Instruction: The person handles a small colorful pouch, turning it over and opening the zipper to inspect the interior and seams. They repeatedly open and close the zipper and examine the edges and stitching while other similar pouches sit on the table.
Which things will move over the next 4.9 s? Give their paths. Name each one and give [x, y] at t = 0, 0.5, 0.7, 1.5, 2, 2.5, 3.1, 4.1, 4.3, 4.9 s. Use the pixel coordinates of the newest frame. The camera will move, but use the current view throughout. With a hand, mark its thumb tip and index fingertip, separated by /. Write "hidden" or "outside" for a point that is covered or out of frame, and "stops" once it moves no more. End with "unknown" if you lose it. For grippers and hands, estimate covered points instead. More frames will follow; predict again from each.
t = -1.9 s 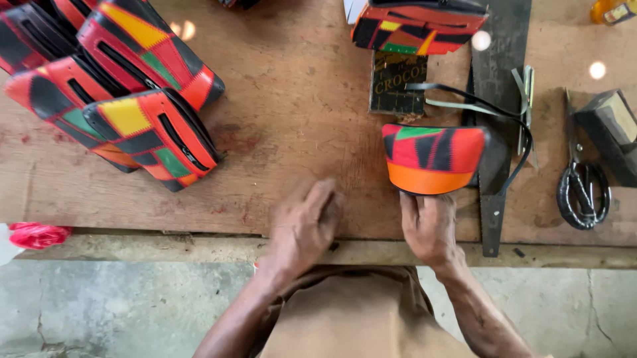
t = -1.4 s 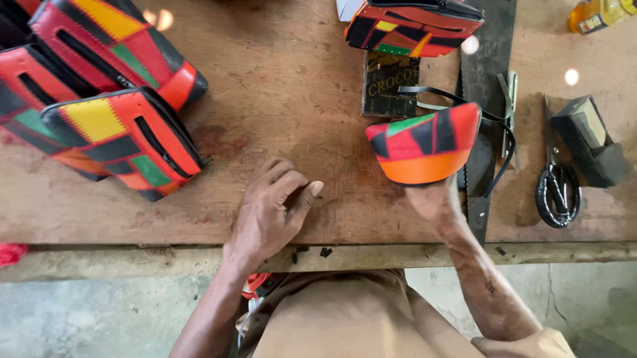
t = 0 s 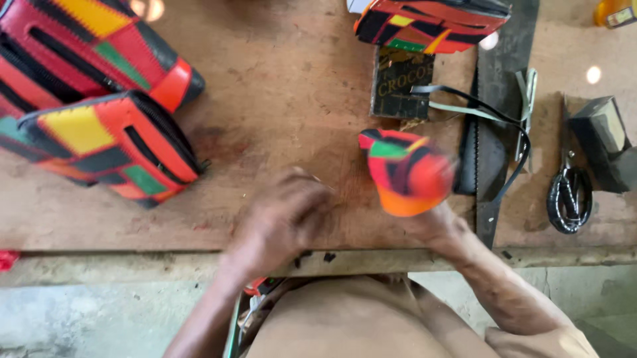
patchwork pouch with orange band: [408, 172] [388, 183] [359, 185] [389, 178] [397, 196] [398, 160] [377, 214] [402, 169] [392, 187] [384, 179]
left hand: [319, 212]/[329, 194] [301, 200]/[308, 185] [300, 201]/[308, 186] [304, 217]/[310, 192] [369, 228]/[359, 159] [343, 166]/[340, 129] [290, 158]/[289, 142] [303, 177]/[292, 135] [363, 225]/[353, 148] [374, 206]/[362, 155]
right hand: [379, 209]/[377, 180] [392, 212]/[388, 194] [375, 200]/[362, 173] [375, 210]/[360, 171] [373, 215]/[379, 172] [386, 192]/[396, 166] [376, 232]/[369, 199] [393, 181]/[399, 139] [387, 197]/[399, 160] [357, 202]/[364, 175]

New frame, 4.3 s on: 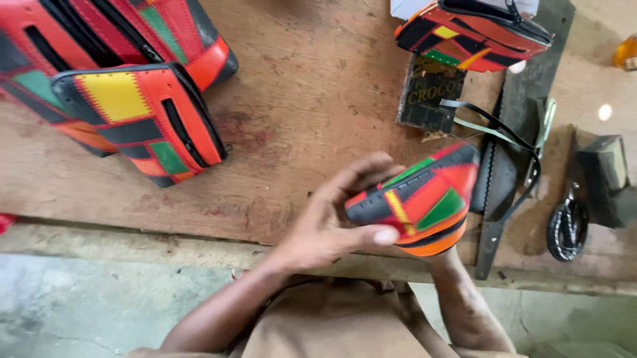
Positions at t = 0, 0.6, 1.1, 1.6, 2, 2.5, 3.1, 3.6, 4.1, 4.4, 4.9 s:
patchwork pouch with orange band: [418, 199] [407, 188] [399, 204] [400, 199] [399, 201] [385, 191] [409, 213] [420, 205] [402, 178] [394, 173] [380, 180]
left hand: [395, 238]/[388, 155] [403, 217]/[391, 163] [405, 230]/[400, 168] [423, 234]/[404, 155] [422, 228]/[409, 158] [404, 198]/[389, 150] [407, 215]/[384, 167] [417, 236]/[411, 172] [408, 223]/[410, 161] [387, 210]/[397, 175] [373, 202]/[341, 118]
right hand: [406, 206]/[422, 170] [372, 206]/[383, 180] [364, 219]/[377, 188] [377, 209]/[385, 169] [377, 209]/[381, 169] [367, 215]/[372, 174] [424, 174]/[446, 163] [437, 183]/[469, 155] [407, 230]/[416, 167] [402, 206]/[411, 179] [365, 265]/[393, 147]

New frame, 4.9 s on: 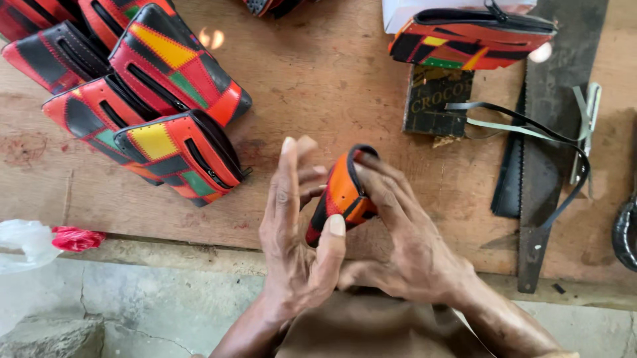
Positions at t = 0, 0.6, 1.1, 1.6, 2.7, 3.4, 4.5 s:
patchwork pouch with orange band: [343, 194] [369, 181] [361, 196] [365, 194] [354, 183] [371, 162] [397, 176]
left hand: [335, 215]/[298, 146] [331, 208]/[320, 199] [355, 230]/[339, 159] [365, 233]/[357, 184] [338, 203]/[336, 178] [372, 197]/[378, 169] [383, 193]/[337, 120]
right hand: [343, 271]/[357, 163] [371, 247]/[387, 150] [379, 244]/[371, 167] [384, 238]/[373, 176] [356, 87]/[339, 88] [332, 106]/[335, 83] [379, 168]/[396, 108]

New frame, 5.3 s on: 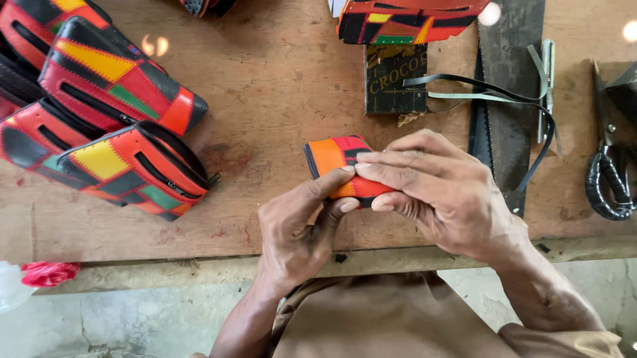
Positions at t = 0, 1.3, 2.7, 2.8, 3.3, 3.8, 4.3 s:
patchwork pouch with orange band: [346, 171] [366, 200] [368, 192] [375, 192] [375, 187] [367, 201] [390, 198]
left hand: [355, 199]/[347, 166] [391, 163]/[401, 128] [380, 213]/[347, 172] [384, 207]/[351, 157] [371, 235]/[345, 164] [351, 208]/[343, 177] [365, 211]/[357, 173]
right hand: [383, 208]/[376, 169] [382, 234]/[393, 163] [390, 153]/[386, 116] [392, 167]/[382, 127] [397, 186]/[424, 158] [382, 214]/[374, 175] [415, 226]/[410, 148]

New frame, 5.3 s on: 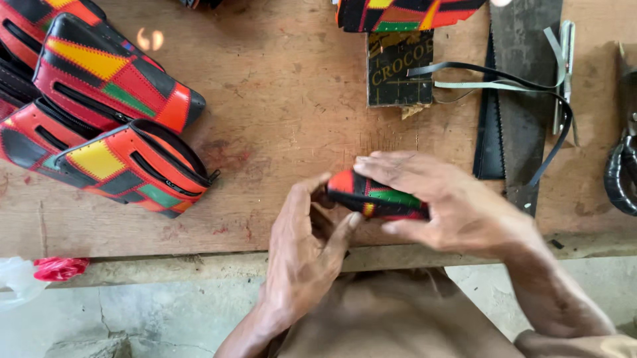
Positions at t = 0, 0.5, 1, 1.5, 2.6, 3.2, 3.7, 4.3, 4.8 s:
patchwork pouch with orange band: [376, 196] [359, 194] [375, 194] [388, 187] [381, 172] [378, 188] [346, 133] [349, 125] [348, 145]
left hand: [354, 219]/[328, 177] [346, 215]/[341, 186] [343, 211]/[336, 172] [391, 218]/[386, 166] [386, 217]/[368, 114] [377, 189]/[360, 126] [228, 103]/[321, 82] [254, 90]/[328, 75] [212, 159]/[315, 97]
right hand: [378, 236]/[355, 164] [368, 219]/[357, 185] [407, 220]/[396, 134] [397, 188]/[393, 166] [386, 201]/[370, 181] [400, 135]/[417, 120] [413, 152]/[404, 124] [373, 183]/[366, 158] [379, 188]/[363, 168]

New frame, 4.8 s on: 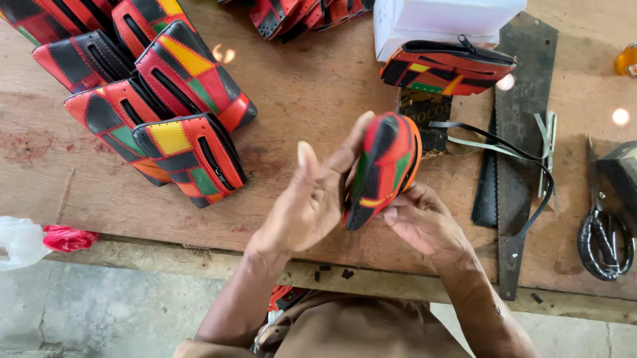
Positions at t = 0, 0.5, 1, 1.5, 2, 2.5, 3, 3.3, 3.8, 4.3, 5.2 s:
patchwork pouch with orange band: [383, 167] [369, 170] [318, 174] [241, 138] [246, 144] stops
patchwork pouch with yellow square: [191, 158] [191, 158] [246, 186] [177, 165] stops
flat red patchwork pouch: [446, 69] [446, 69] [446, 69] [446, 69] [446, 69] [458, 72] [524, 166] [479, 195] [435, 226] [441, 193] [423, 247]
left hand: [300, 144]/[372, 120] [315, 197]/[276, 153] [247, 215]/[214, 166] [201, 176]/[140, 161] [194, 206]/[122, 209] [435, 193]/[433, 140] [421, 175]/[441, 144] [427, 194]/[434, 163] [410, 178]/[411, 176] [430, 195]/[412, 172] [412, 241]/[418, 233]
right hand: [398, 213]/[386, 193] [361, 219]/[365, 168] [305, 195]/[296, 150] [231, 164]/[233, 103] [293, 160]/[304, 102] [490, 93]/[525, 55] [593, 172]/outside [498, 161]/[518, 132] [430, 229]/[429, 193] [441, 192]/[462, 173] [492, 248]/[431, 231]

